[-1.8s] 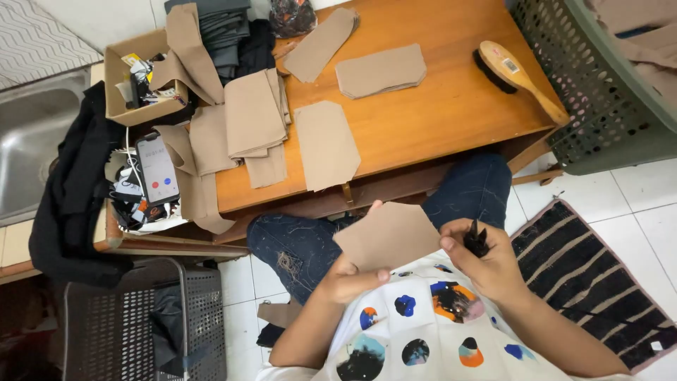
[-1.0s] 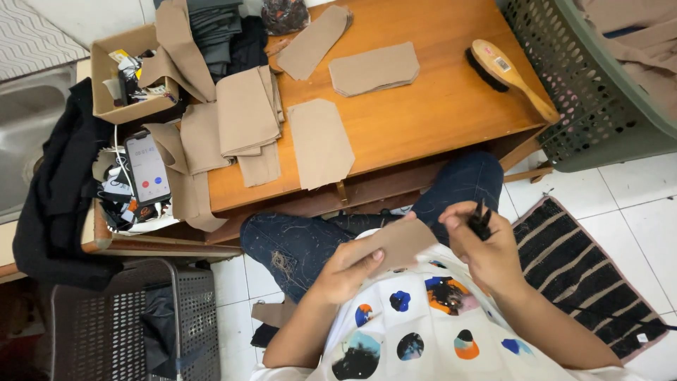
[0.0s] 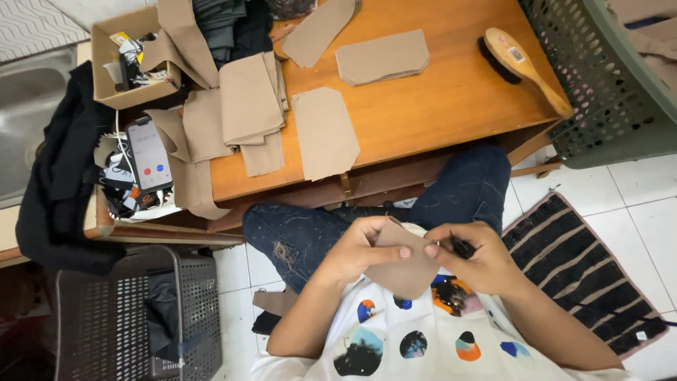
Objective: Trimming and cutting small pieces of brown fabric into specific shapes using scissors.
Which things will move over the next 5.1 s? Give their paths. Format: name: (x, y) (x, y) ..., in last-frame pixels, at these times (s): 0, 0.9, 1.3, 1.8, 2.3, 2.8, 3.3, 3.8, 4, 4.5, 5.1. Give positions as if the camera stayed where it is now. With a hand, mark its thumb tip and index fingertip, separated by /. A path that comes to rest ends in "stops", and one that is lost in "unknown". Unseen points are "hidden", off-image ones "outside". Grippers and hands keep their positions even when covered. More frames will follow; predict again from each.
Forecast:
black thread snips: (460, 247) (466, 244) (464, 244) (462, 244) (451, 245) (434, 243) stops
right hand: (426, 249)/(423, 245) (428, 254)/(428, 241) (429, 244)/(428, 242) (430, 243)/(426, 240) (444, 255)/(429, 230) (442, 229)/(450, 250) stops

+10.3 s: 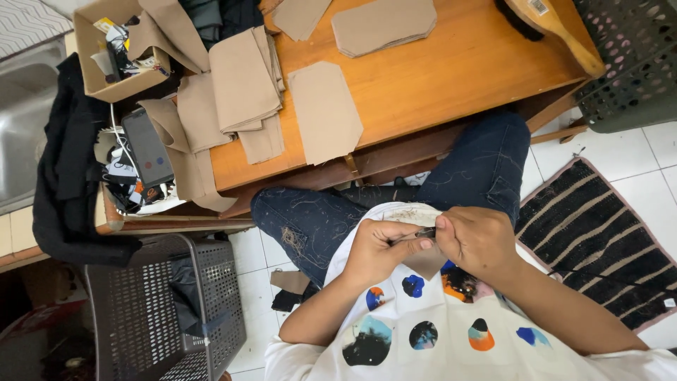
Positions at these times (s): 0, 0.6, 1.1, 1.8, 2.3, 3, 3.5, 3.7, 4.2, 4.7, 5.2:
brown fabric piece: (422, 257) (423, 247) (424, 201) (425, 229) (425, 234) (393, 206) (378, 202) (384, 209) (388, 219) (393, 215) (399, 235)
black thread snips: (427, 233) (472, 214) (488, 198) (487, 202) (484, 202) (497, 213) (483, 231) (492, 230) (493, 231) (480, 220) (492, 255)
left hand: (431, 243)/(430, 232) (418, 220)/(423, 214) (413, 211)/(405, 188) (427, 226)/(427, 216) (422, 226)/(423, 214) (307, 181)/(361, 158) (366, 221)/(392, 170) (356, 220)/(373, 194) (376, 225)/(388, 197) (329, 239)/(417, 163) (397, 252)/(427, 181)
right hand: (444, 216)/(448, 240) (496, 201)/(463, 225) (435, 209)/(470, 219) (430, 218)/(472, 223) (436, 218)/(475, 221) (461, 208)/(495, 226) (435, 245)/(476, 250) (452, 240)/(483, 251) (440, 248)/(485, 253) (431, 219)/(471, 237) (501, 226)/(477, 255)

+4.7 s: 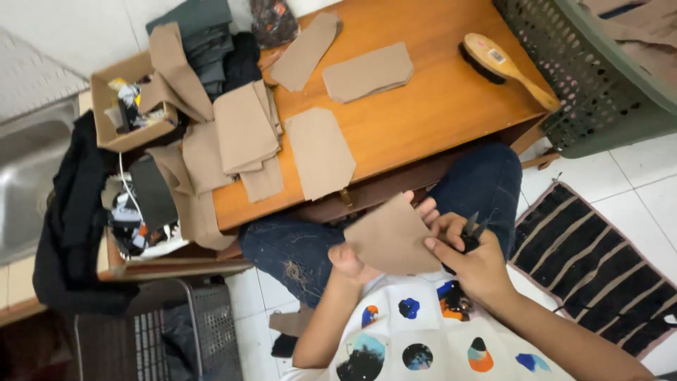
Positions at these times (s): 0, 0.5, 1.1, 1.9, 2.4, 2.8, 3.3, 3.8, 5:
brown fabric piece: (391, 237) (399, 253) (403, 256) (404, 254) (405, 253) stops
black thread snips: (469, 237) (484, 270) (472, 285) (464, 278) (464, 276) stops
left hand: (336, 260)/(408, 190) (398, 269)/(419, 203) (389, 266)/(424, 213) (389, 263)/(427, 214) (393, 264)/(430, 216) stops
right hand: (425, 240)/(463, 253) (489, 241)/(471, 271) (467, 255)/(465, 290) (462, 251)/(463, 290) (461, 250)/(463, 291) stops

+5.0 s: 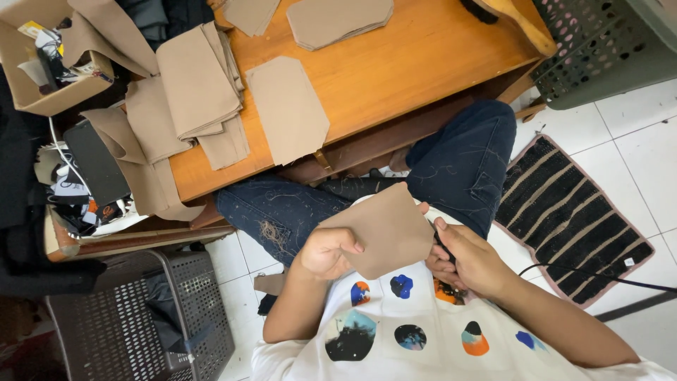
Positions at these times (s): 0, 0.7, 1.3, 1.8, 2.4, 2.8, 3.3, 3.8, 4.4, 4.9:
left hand: (366, 243)/(408, 192) (386, 249)/(407, 192) (399, 231)/(398, 217) (401, 233)/(396, 217) (404, 225)/(394, 211) (405, 229)/(397, 215) (402, 230)/(394, 220) (401, 230)/(396, 219) stops

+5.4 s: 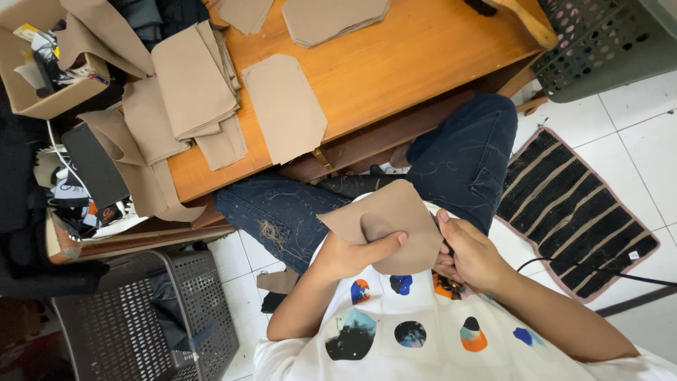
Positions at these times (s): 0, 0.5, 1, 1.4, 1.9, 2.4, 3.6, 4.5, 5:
brown fabric piece: (385, 226) (387, 226) (391, 227) (396, 233) (395, 229) (396, 232) (399, 238) stops
left hand: (405, 232)/(402, 220) (406, 231)/(403, 221) (410, 233)/(408, 216) (416, 244)/(412, 221) (414, 239)/(410, 216) (412, 240)/(410, 221) (430, 254)/(429, 218) stops

